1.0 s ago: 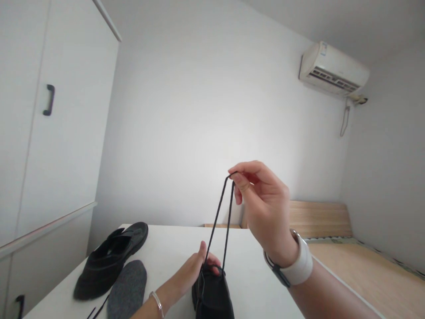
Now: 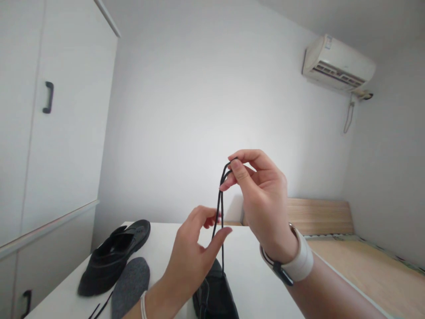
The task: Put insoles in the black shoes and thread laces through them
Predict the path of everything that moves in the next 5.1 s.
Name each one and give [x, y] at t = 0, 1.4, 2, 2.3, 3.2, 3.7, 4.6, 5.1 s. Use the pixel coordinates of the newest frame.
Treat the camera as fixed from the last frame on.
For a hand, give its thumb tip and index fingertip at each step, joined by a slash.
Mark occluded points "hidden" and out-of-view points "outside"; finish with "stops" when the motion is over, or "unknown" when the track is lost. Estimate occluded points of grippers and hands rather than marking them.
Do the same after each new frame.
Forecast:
black shoelace: [220, 222] [215, 273] [216, 269] [214, 270] [216, 271] [216, 271] [217, 271] [226, 252]
left hand: [226, 226]/[219, 222] [157, 241]/[157, 240] [191, 280]/[196, 285] [188, 286]/[196, 289] [199, 279]/[197, 288] [200, 279]/[200, 283] [204, 272]/[213, 277] [227, 206]/[227, 213]
right hand: [233, 159]/[232, 161] [268, 251]/[265, 252] [230, 278]/[232, 283] [227, 276]/[231, 283] [231, 281]/[230, 287] [231, 281]/[229, 287] [228, 282]/[218, 283] [243, 210]/[239, 210]

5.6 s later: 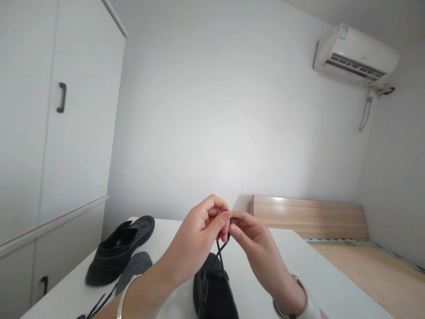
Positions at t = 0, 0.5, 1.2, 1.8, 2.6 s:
black shoelace: [220, 253] [215, 274] [216, 274] [215, 275] [218, 274]
left hand: [233, 211]/[231, 219] [174, 242]/[173, 245] [191, 279]/[194, 289] [198, 281]/[205, 289] [210, 267]/[216, 279]
right hand: [227, 222]/[222, 219] [281, 242]/[271, 241] [238, 284]/[236, 291] [234, 286]/[224, 292] [227, 271]/[218, 274]

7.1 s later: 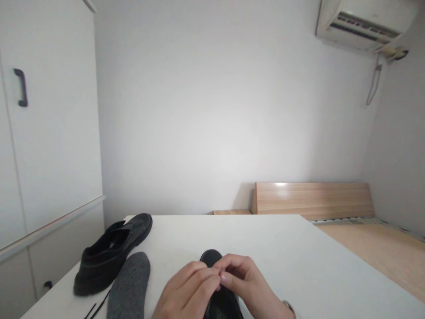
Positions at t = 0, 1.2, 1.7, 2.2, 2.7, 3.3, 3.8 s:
left hand: [210, 287]/[225, 283] [221, 283]/[218, 264] [225, 298]/[225, 306] [225, 298]/[226, 300] [217, 305]/[229, 304] [210, 289]/[222, 297] [214, 286]/[213, 297]
right hand: [218, 277]/[212, 278] [212, 285]/[214, 294] [224, 262]/[227, 269] [225, 285]/[228, 286] [223, 267]/[218, 275] [215, 285]/[214, 290] [228, 291]/[222, 291]

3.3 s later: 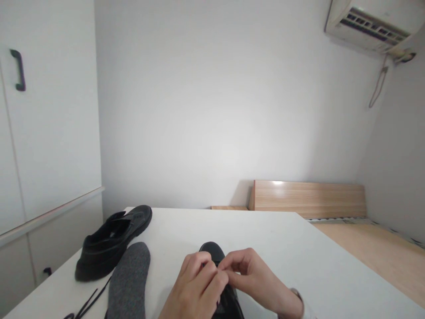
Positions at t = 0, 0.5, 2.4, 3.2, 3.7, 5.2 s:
black leather shoe: [224, 295] [224, 295] [296, 249] stops
black shoelace: [219, 270] [218, 275] [292, 231] stops
black leather shoe: [112, 243] [112, 243] [102, 233] [176, 254] [204, 284] outside
gray felt insole: [129, 283] [129, 283] [129, 283] [129, 283] [129, 283] [139, 224]
left hand: [211, 278]/[223, 285] [215, 275]/[214, 285] [106, 247]/[117, 242] [191, 276]/[199, 286] [223, 314]/[234, 298] [206, 269]/[216, 254]
right hand: [216, 274]/[215, 279] [228, 280]/[222, 280] [309, 258]/[306, 252] [221, 251]/[224, 233] [220, 258]/[210, 262] [151, 215]/[144, 208]

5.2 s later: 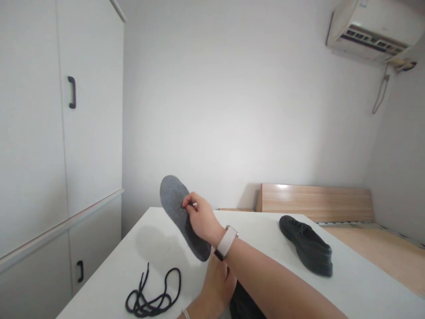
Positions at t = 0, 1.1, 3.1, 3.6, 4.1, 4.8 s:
black leather shoe: [244, 301] [247, 285] [246, 287] [234, 292] [242, 264] [242, 264]
black shoelace: [153, 296] [153, 296] [153, 296] [153, 296] [182, 277] [213, 256]
left hand: [234, 256]/[240, 245] [231, 276]/[231, 234] [233, 276]/[236, 233] [242, 258]/[243, 255] [225, 238]/[225, 233] [225, 230]/[223, 226]
right hand: [190, 211]/[183, 206] [241, 270]/[241, 268] [257, 297]/[259, 292] [153, 268]/[158, 270] unknown

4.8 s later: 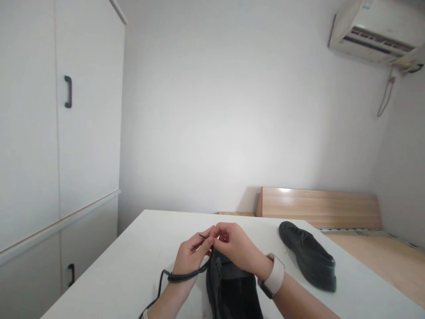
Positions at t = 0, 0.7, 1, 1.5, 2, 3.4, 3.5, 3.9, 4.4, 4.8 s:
black shoelace: [185, 276] [226, 251] [229, 245] [227, 246] [226, 246] [235, 246] [235, 247] [241, 250] [231, 240] [232, 239]
left hand: [215, 237]/[215, 233] [157, 216]/[161, 214] [188, 224]/[187, 219] [217, 259]/[214, 268] [216, 260]/[218, 267] [233, 228]/[233, 233] [233, 249]/[236, 249] [241, 264]/[248, 268] [235, 220]/[228, 211] [232, 210]/[226, 209]
right hand: [209, 242]/[209, 243] [298, 216]/[302, 222] [268, 230]/[266, 231] [244, 261]/[246, 263] [242, 260]/[245, 264] [232, 227]/[234, 227] [235, 235]/[233, 232] [240, 233]/[238, 234] [232, 225]/[229, 219] [232, 216]/[230, 216]

